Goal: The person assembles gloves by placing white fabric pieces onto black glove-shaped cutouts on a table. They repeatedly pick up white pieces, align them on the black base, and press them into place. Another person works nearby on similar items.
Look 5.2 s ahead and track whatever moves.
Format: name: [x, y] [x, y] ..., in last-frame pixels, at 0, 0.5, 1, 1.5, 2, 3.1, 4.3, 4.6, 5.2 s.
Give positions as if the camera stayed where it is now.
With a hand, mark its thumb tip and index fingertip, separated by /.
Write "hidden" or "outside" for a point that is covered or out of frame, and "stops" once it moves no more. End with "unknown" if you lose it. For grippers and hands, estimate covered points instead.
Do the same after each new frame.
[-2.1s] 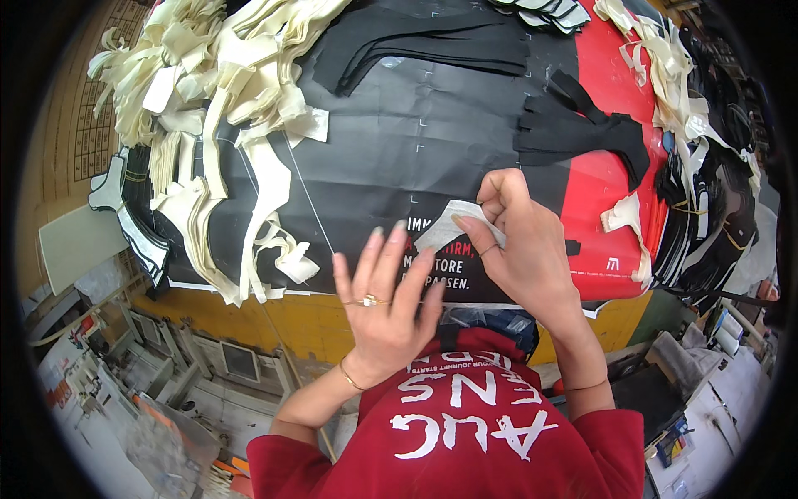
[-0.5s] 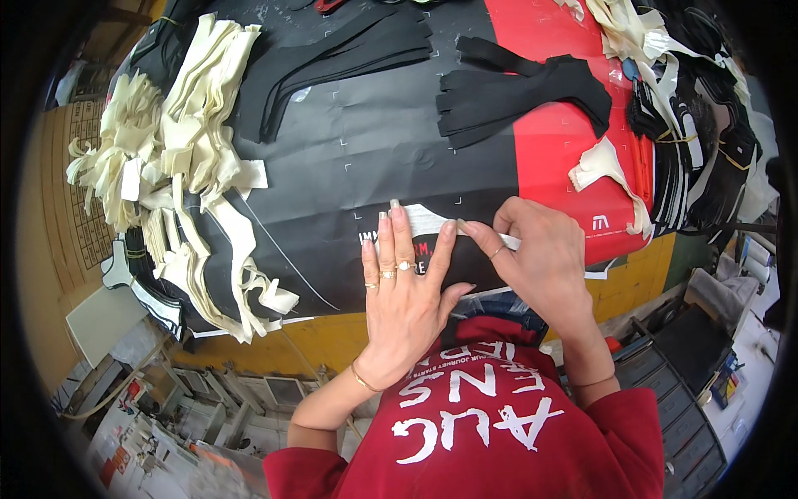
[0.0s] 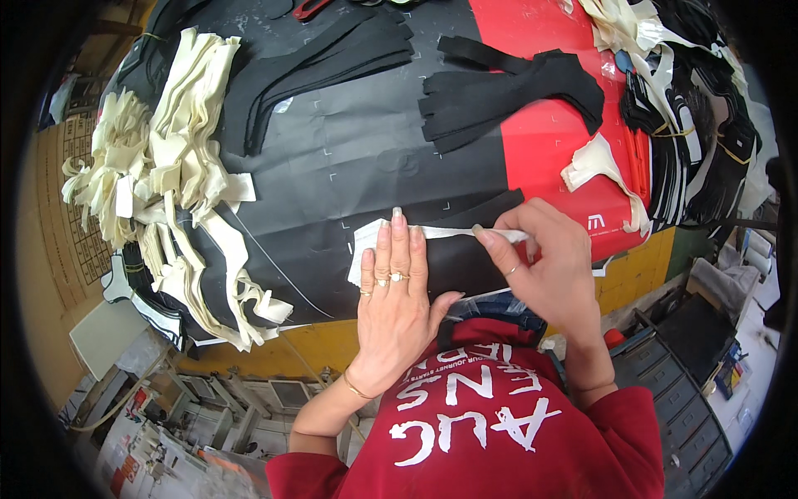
white curved fabric strip: [424, 232] [424, 230] [420, 232] [426, 231] [426, 226] [407, 230] [290, 199] [288, 183] [273, 189]
black curved fabric cutout: [430, 223] [430, 223] [430, 223] [430, 223] [430, 223] [406, 224] [294, 201] [292, 186] [276, 194]
left hand: [454, 294]/[412, 227] [455, 294]/[418, 227] [455, 295]/[434, 228] [459, 277]/[431, 227] unknown
right hand: [483, 234]/[503, 235] [487, 219]/[503, 216] [484, 216]/[501, 213] [506, 208]/[522, 206] [509, 206]/[521, 206] [522, 241]/[513, 195] [443, 237]/[446, 195] [585, 158]/[596, 136] [576, 166]/[583, 143]

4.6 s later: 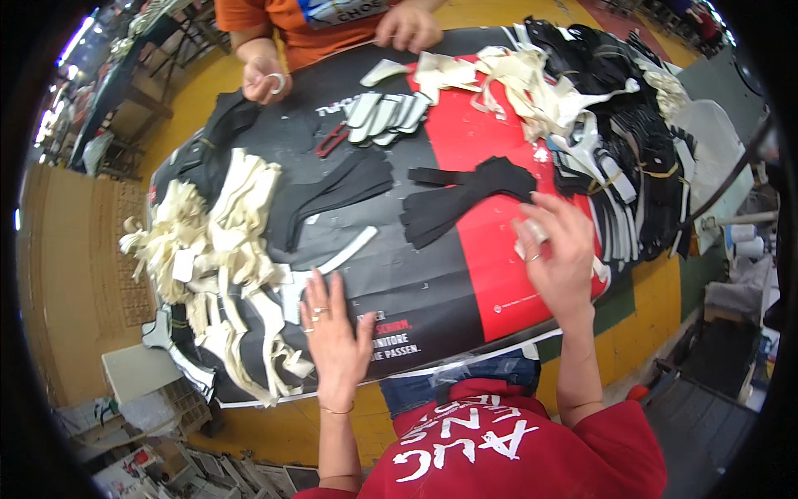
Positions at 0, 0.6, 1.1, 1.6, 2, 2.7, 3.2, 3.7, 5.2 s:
white curved fabric strip: hidden [527, 235] [529, 226] [684, 273] [708, 327] [528, 288] [528, 278] [527, 276] [386, 293]
black curved fabric cutout: hidden hidden hidden hidden hidden [311, 189] [311, 191] [295, 187] [358, 298]
left hand: [369, 314]/[330, 275] [470, 303]/[465, 265] [513, 283]/[507, 245] [504, 280]/[499, 241] [500, 276]/[498, 237] [311, 207]/[286, 188] [305, 207]/[286, 198] [284, 202]/[277, 191] [393, 352]/[377, 330]
right hand: [522, 231]/[529, 212] [529, 240]/[531, 220] [550, 224]/[553, 220] [705, 269]/[708, 264] [722, 325]/[726, 316] [519, 285]/[516, 271] [518, 278]/[515, 264] [516, 273]/[514, 258] [372, 307]/[375, 294]

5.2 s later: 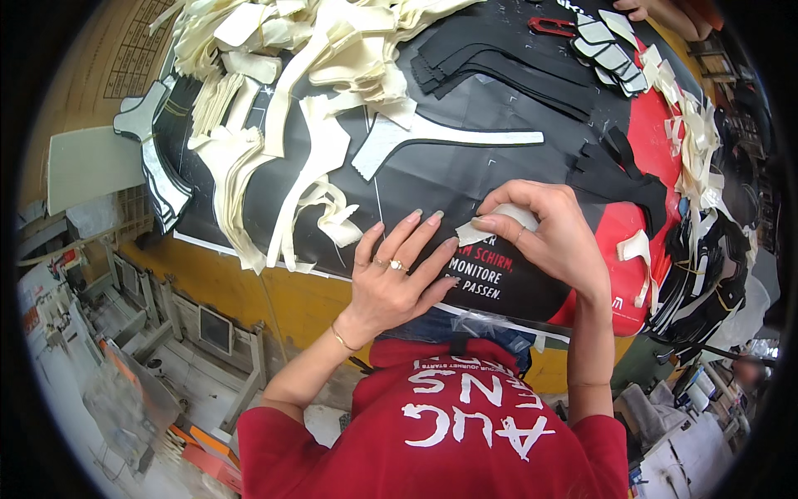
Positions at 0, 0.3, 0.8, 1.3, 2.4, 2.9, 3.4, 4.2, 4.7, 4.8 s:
white curved fabric strip: [506, 217] [508, 214] [508, 209] [505, 212] [492, 214] [488, 215] [498, 207] [505, 205] [508, 224] [508, 225]
left hand: [447, 276]/[450, 244] [451, 276]/[452, 244] [451, 274]/[447, 237] [451, 269]/[449, 235] [450, 269]/[449, 234] [467, 281]/[459, 228] [462, 275]/[452, 222] [481, 280]/[479, 208] [489, 287]/[495, 206] [493, 289]/[493, 206]
right hand: [481, 221]/[488, 208] [481, 219]/[488, 209] [482, 214]/[489, 204] [483, 210]/[493, 203] [481, 209]/[494, 203] [477, 209]/[491, 204] [497, 209]/[512, 206] [496, 204]/[530, 181] [538, 244]/[553, 242] [538, 246]/[551, 252]

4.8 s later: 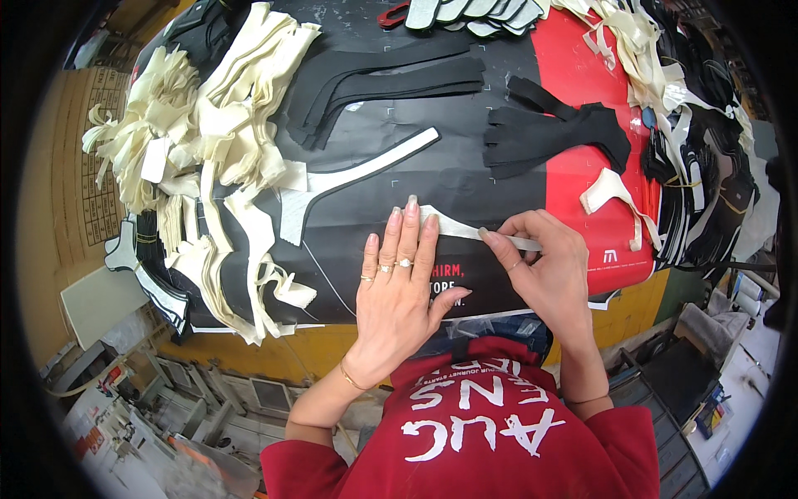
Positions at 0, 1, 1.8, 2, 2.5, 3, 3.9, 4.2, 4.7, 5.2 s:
white curved fabric strip: [451, 227] [471, 229] [473, 225] [482, 223] [478, 225] [473, 225] [450, 282] [361, 209] [373, 185] [361, 214]
black curved fabric cutout: [454, 216] [454, 216] [454, 216] [454, 216] [454, 216] [454, 216] [436, 249] [358, 197] [382, 191] [429, 244]
black curved fabric cutout: hidden hidden hidden hidden hidden hidden hidden hidden [349, 78] [413, 92]
left hand: [464, 292]/[428, 216] [471, 306]/[443, 224] [509, 309]/[491, 230] unknown
right hand: [488, 236]/[508, 235] [532, 228]/[539, 220] [542, 216]/[557, 200] [539, 217]/[557, 202] [540, 218]/[563, 195] [549, 249]/[553, 207] [506, 228]/[509, 209] [362, 107]/[367, 69] [343, 86]/[351, 65] [435, 133]/[431, 118]

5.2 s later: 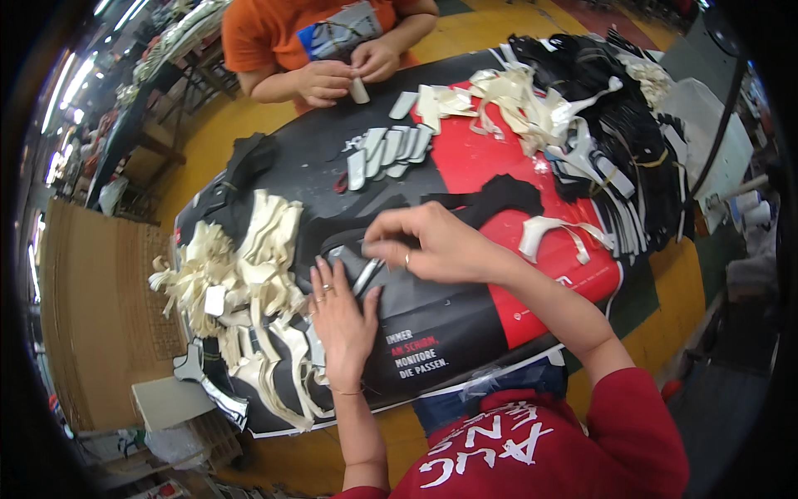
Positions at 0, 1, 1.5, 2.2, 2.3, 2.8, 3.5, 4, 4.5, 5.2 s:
black curved fabric cutout: [362, 235] [405, 309] stops
white curved fabric strip: hidden [538, 231] [553, 230] [589, 223] [614, 225] [724, 290] [471, 350] [466, 350] [405, 313] [406, 313]
cream fabric strips with backing paper: [537, 228] [531, 243] [537, 242] [550, 240] [526, 230] [514, 216] [500, 223] stops
left hand: [373, 290]/[335, 262] [510, 322]/[500, 276] [527, 251]/[517, 239] [526, 249]/[516, 248] [506, 240]/[498, 243] [515, 225]/[491, 182] [467, 367]/[464, 336] [444, 367]/[428, 348] [413, 367]/[395, 351] [414, 368]/[395, 348]
right hand: [372, 257]/[372, 248] [553, 223]/[545, 225] [570, 225]/[558, 224] [620, 214]/[609, 218] [643, 217]/[632, 221] [736, 307]/[733, 296] [476, 391]/[468, 365] [451, 361]/[443, 353] [392, 323]/[398, 316] [394, 321]/[398, 314]

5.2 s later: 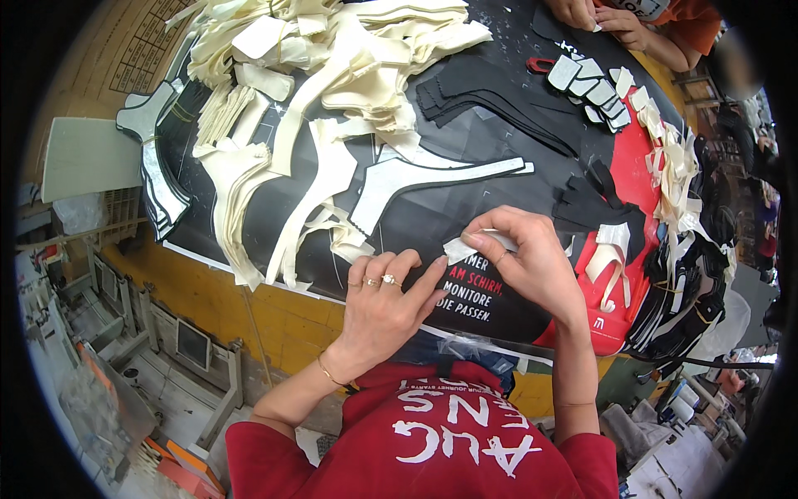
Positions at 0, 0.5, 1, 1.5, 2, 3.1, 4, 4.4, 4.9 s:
white curved fabric strip: [489, 238] [485, 238] [477, 235] [473, 235] [472, 234] [491, 228] [495, 247] stops
left hand: [435, 293]/[441, 262] [433, 292]/[435, 255] [432, 292]/[439, 253] [431, 290]/[439, 253] [444, 294]/[449, 246] [438, 298]/[440, 247] [480, 312]/[490, 227] [478, 313]/[498, 235] [476, 316]/[501, 250]
right hand: [471, 236]/[475, 230] [474, 234]/[475, 230] [472, 231]/[476, 225] [472, 230]/[476, 226] [471, 232]/[473, 227] [491, 229]/[512, 215] [530, 278]/[538, 284] [525, 274]/[536, 285] [523, 267]/[536, 283]

